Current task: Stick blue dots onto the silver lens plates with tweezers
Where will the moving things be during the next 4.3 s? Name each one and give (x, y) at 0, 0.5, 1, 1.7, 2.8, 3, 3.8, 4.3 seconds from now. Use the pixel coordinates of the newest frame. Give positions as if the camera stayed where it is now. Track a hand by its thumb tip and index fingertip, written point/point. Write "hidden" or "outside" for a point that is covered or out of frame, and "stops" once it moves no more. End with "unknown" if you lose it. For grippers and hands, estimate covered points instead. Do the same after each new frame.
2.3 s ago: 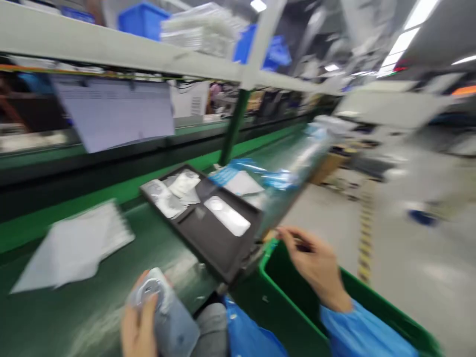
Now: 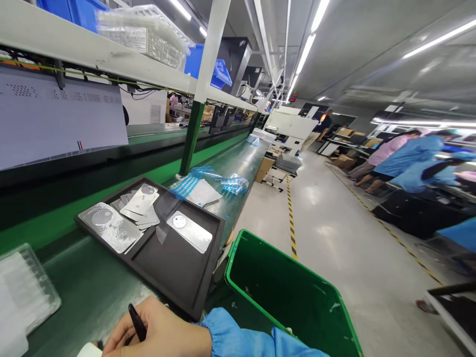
black tweezers: (52, 329) (124, 327) (117, 337) (130, 329) (129, 332) (130, 331) (124, 333) (145, 354)

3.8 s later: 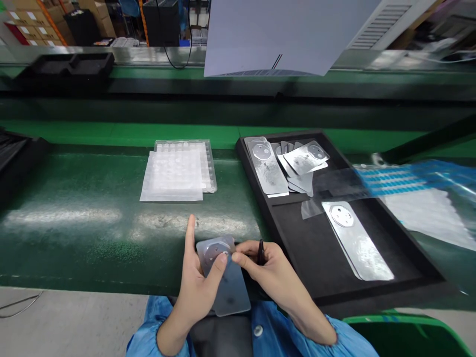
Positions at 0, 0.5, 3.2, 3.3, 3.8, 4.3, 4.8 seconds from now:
black tweezers: (261, 254) (270, 284) (386, 240) (383, 242) (376, 234) (462, 326) (263, 294)
silver lens plate: (225, 277) (216, 283) (292, 163) stops
silver lens plate: (357, 240) (357, 240) (357, 237) (352, 236) (349, 235) (367, 304) (226, 283)
left hand: (221, 248)/(188, 217) (223, 251)/(198, 229) unknown
right hand: (224, 253)/(230, 263) (231, 285)/(232, 284) (354, 236)/(376, 236) (350, 242)/(369, 239) (343, 245)/(361, 233) (398, 294)/(374, 300) (226, 286)/(227, 287)

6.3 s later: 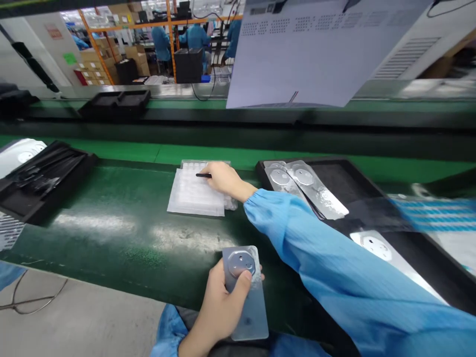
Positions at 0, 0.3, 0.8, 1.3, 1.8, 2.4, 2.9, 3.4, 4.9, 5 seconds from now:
black tweezers: (205, 176) (205, 176) (205, 176) (269, 210) (270, 245) (273, 252) (274, 256) (271, 255) (266, 256) (265, 254)
left hand: (251, 267)/(253, 267) (251, 266)/(254, 264) (251, 266)/(252, 265) (241, 259)/(217, 232) (251, 267)/(248, 253) (253, 270)/(253, 261) (253, 269)/(253, 266) (242, 267)/(210, 232) (236, 264)/(207, 232) (235, 264)/(206, 232)
right hand: (203, 180)/(200, 177) (199, 181)/(201, 178) (198, 178)/(201, 176) (238, 220)/(240, 227) (240, 258)/(245, 266) (242, 267)/(252, 276) (243, 269)/(253, 279) (237, 260)/(245, 274) (238, 258)/(250, 276) (235, 258)/(255, 275)

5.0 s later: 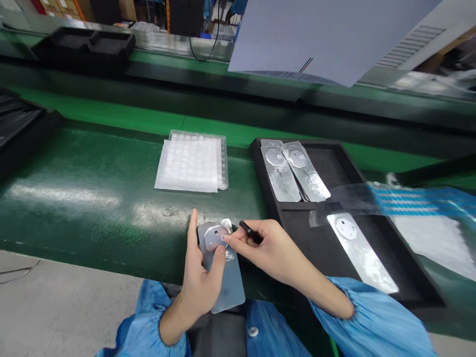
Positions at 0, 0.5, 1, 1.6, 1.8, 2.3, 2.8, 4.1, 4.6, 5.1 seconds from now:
black tweezers: (251, 233) (249, 240) (338, 233) (395, 197) (372, 251) outside (271, 221) (190, 151) (206, 139) (262, 220)
silver lens plate: (222, 266) (217, 267) (275, 226) (305, 171) stops
silver lens plate: (362, 253) (362, 253) (362, 253) (362, 253) (364, 251) (453, 292) (239, 270) (238, 275) (237, 273) (240, 281)
left hand: (219, 242)/(192, 210) (215, 235)/(195, 215) (232, 246)/(219, 228) (236, 244)/(225, 233) (239, 244)/(225, 233) (241, 247)/(225, 234) (227, 241)/(228, 246) (227, 246)/(230, 246) (226, 245)/(230, 240) (224, 241)/(226, 235)
right hand: (221, 237)/(238, 252) (226, 240)/(227, 236) (297, 218)/(291, 227) (353, 193)/(361, 206) (346, 250)/(368, 250) (421, 266)/(444, 283) (240, 216)/(239, 225) (187, 161)/(192, 156) (198, 146)/(202, 152) (229, 234)/(240, 242)

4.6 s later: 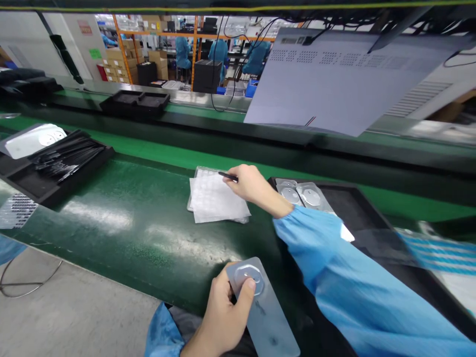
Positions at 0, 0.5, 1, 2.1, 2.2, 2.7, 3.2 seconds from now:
black tweezers: (228, 177) (285, 255) (282, 266) (280, 271) (280, 271) (278, 272) (282, 275)
left hand: (250, 277)/(253, 275) (247, 273)/(249, 269) (259, 283)/(264, 278) (258, 290)/(238, 254) (258, 289)/(235, 252) (259, 288)/(222, 242) (259, 285)/(219, 241)
right hand: (222, 182)/(224, 187) (255, 263)/(264, 276) (254, 282)/(269, 293) (252, 273)/(263, 290) (252, 273)/(264, 291) (252, 274)/(269, 293) (248, 277)/(264, 286)

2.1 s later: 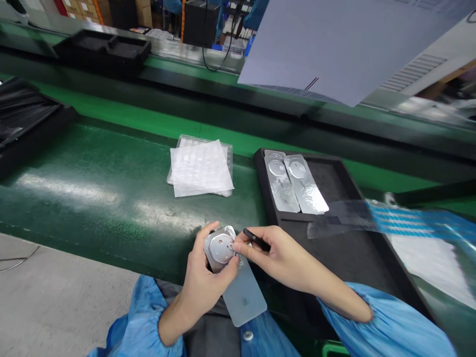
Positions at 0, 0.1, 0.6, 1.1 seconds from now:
left hand: (234, 257)/(217, 226) (234, 257)/(215, 223) (234, 255)/(203, 214) (235, 254)/(200, 214)

